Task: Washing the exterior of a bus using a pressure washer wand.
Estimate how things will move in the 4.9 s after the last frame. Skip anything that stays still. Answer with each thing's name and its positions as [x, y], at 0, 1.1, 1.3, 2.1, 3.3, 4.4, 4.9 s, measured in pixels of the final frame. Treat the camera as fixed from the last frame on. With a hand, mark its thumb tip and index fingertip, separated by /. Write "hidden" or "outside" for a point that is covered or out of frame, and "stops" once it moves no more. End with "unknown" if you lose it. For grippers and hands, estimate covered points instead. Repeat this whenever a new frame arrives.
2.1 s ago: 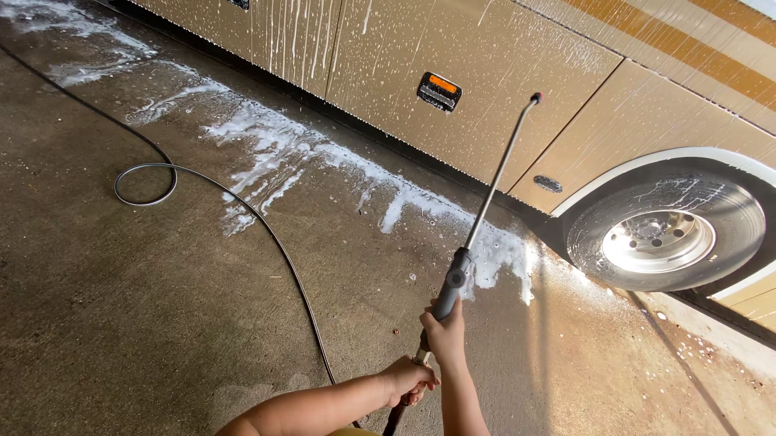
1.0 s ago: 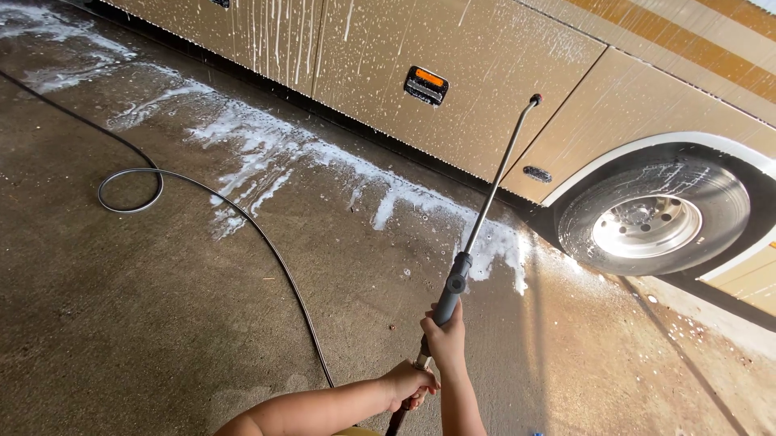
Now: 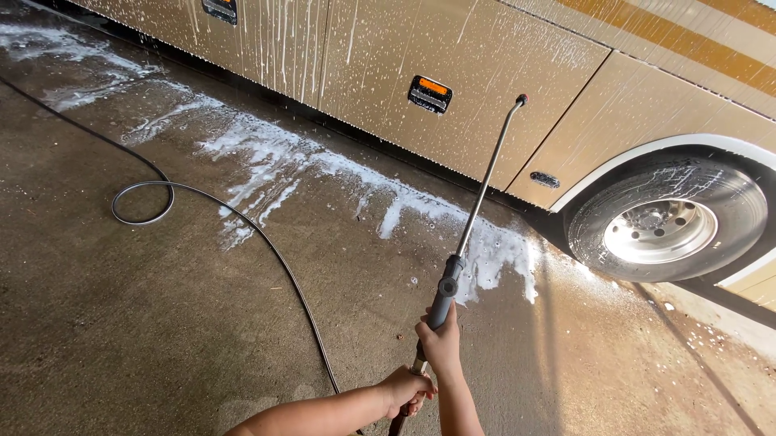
pressure washer wand with red trigger: [452, 269] [454, 270] [454, 270] [442, 269] [448, 280] [448, 284] [462, 290]
black pressure hose: [279, 257] [273, 256] [273, 255] [290, 262] [325, 286] [337, 288] [307, 271]
left hand: [436, 389]/[426, 393] [442, 391]/[433, 397] [441, 392]/[432, 396] [430, 389]/[421, 396] [413, 400]/[407, 406] [413, 402]/[405, 409] [432, 412]/[426, 412]
right hand: [421, 324]/[436, 303] [423, 324]/[437, 305] [422, 325]/[435, 305] [413, 325]/[437, 291] [412, 334]/[444, 300] [411, 336]/[444, 303] [426, 342]/[455, 311]

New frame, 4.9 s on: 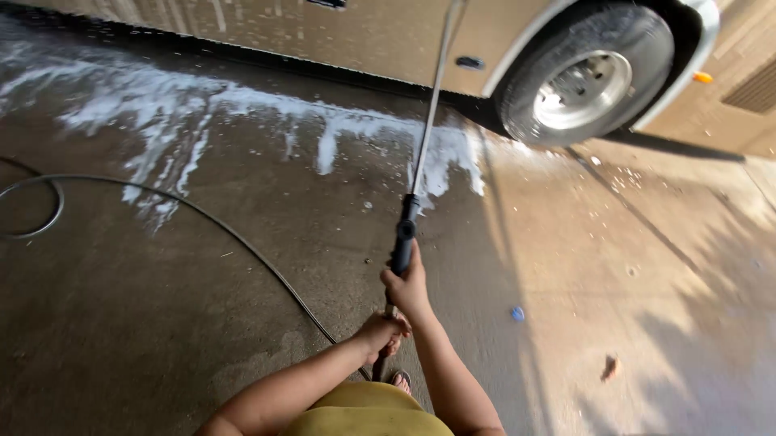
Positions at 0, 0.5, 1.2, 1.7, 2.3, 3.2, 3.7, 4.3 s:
pressure washer wand with red trigger: [409, 212] [399, 198] [447, 217] [610, 203] [669, 162] outside [741, 139] [697, 190]
black pressure hose: [242, 240] [205, 238] [285, 238] [398, 253] [580, 254] [708, 223] [606, 186] [590, 194]
left hand: [408, 329]/[402, 331] [411, 313]/[403, 318] [431, 328]/[426, 330] [554, 300]/[542, 311] [627, 233]/[610, 246] outside [728, 219]/[716, 227] [683, 227]/[672, 233]
right hand: [386, 272]/[406, 234] [382, 258]/[391, 236] [422, 268]/[433, 241] [580, 241]/[574, 223] [649, 189]/[644, 171] outside [749, 164]/[720, 147] [691, 201]/[678, 194]

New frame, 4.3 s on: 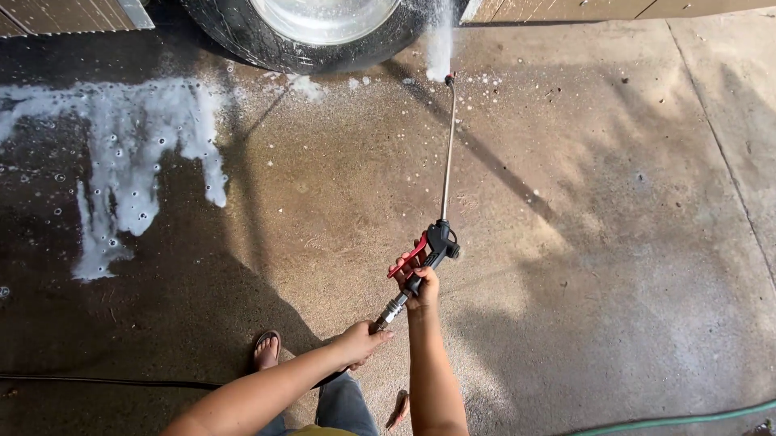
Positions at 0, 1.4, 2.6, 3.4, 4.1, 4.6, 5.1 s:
pressure washer wand with red trigger: [440, 235] [363, 206] [356, 217] [453, 263] [519, 308] [729, 264] outside
black pressure hose: [133, 383] [148, 359] [145, 387] outside outside [288, 418] [409, 353]
left hand: [392, 335]/[380, 341] [374, 333]/[366, 337] [372, 329]/[364, 346] [391, 391]/[386, 387] outside unknown
right hand: [419, 271]/[416, 241] [367, 261]/[343, 223] [358, 259]/[337, 237] [416, 324]/[416, 269] [473, 378]/[485, 331] unknown

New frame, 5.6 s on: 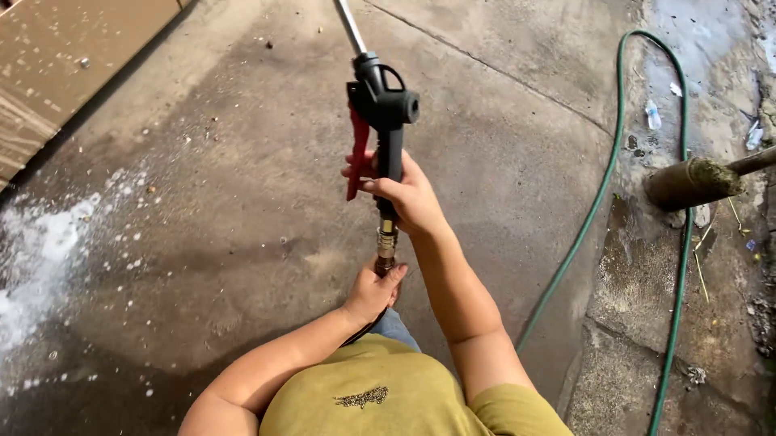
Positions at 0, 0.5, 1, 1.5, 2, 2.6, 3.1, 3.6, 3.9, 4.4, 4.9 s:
pressure washer wand with red trigger: [378, 97] outside outside outside outside outside outside outside outside outside outside
black pressure hose: [361, 332] [423, 122] outside outside outside outside outside outside outside outside outside
left hand: [405, 269]/[398, 274] [443, 74]/[437, 82] outside outside outside outside outside outside outside outside outside
right hand: [375, 184]/[366, 153] outside outside outside outside outside outside outside outside outside outside

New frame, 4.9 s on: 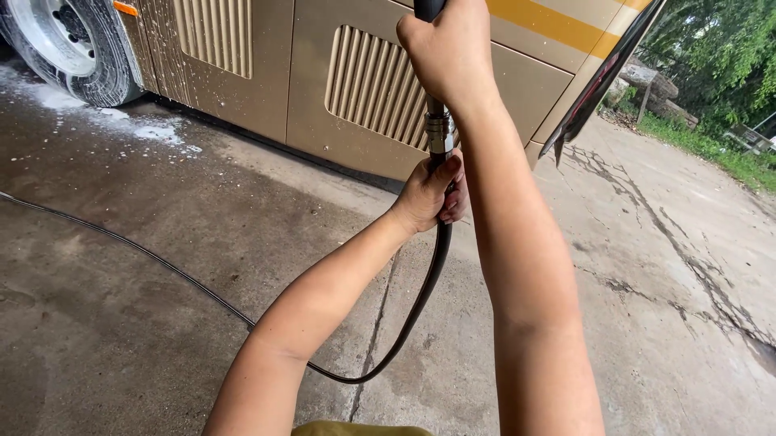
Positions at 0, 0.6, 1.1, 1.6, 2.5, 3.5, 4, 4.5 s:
pressure washer wand with red trigger: [429, 8] [532, 57] [532, 160] [515, 269] [226, 212] [297, 267] [232, 204] [404, 280]
black pressure hose: [200, 285] [190, 290] [212, 322] [223, 339] [87, 262] [140, 283] [81, 266] [131, 292]
left hand: [452, 159]/[451, 180] [487, 233]/[472, 249] [461, 327]/[435, 328] [438, 399]/[416, 403] [254, 352]/[248, 384] [287, 427]/outside [254, 373]/[262, 381] [315, 421]/[317, 424]
right hand: [413, 21]/[429, 14] [492, 103]/[505, 76] [482, 228]/[479, 195] [471, 322]/[471, 285] [218, 273]/[218, 258] [274, 336]/[270, 310] [221, 287]/[219, 259] [348, 335]/[368, 295]

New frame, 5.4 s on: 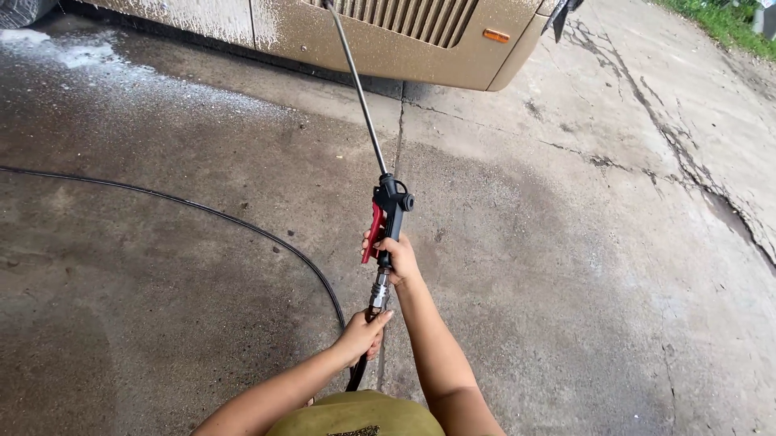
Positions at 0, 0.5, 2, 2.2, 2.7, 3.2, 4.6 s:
pressure washer wand with red trigger: [389, 195] [489, 256] [386, 199] [292, 193] [263, 199] [447, 229] [735, 200]
black pressure hose: [236, 222] [261, 226] [199, 219] [166, 214] [139, 198] [299, 236] [551, 246]
left hand: [388, 312]/[376, 332] [430, 343]/[412, 348] [402, 326]/[398, 335] [353, 309]/[355, 320] [313, 306]/[321, 319] [416, 337]/[412, 353] [653, 271]/[640, 270]
right hand: [381, 248]/[371, 230] [457, 284]/[458, 265] [374, 256]/[372, 240] [302, 249]/[296, 236] [267, 249]/[268, 238] [421, 268]/[425, 260] [705, 223]/[710, 208]

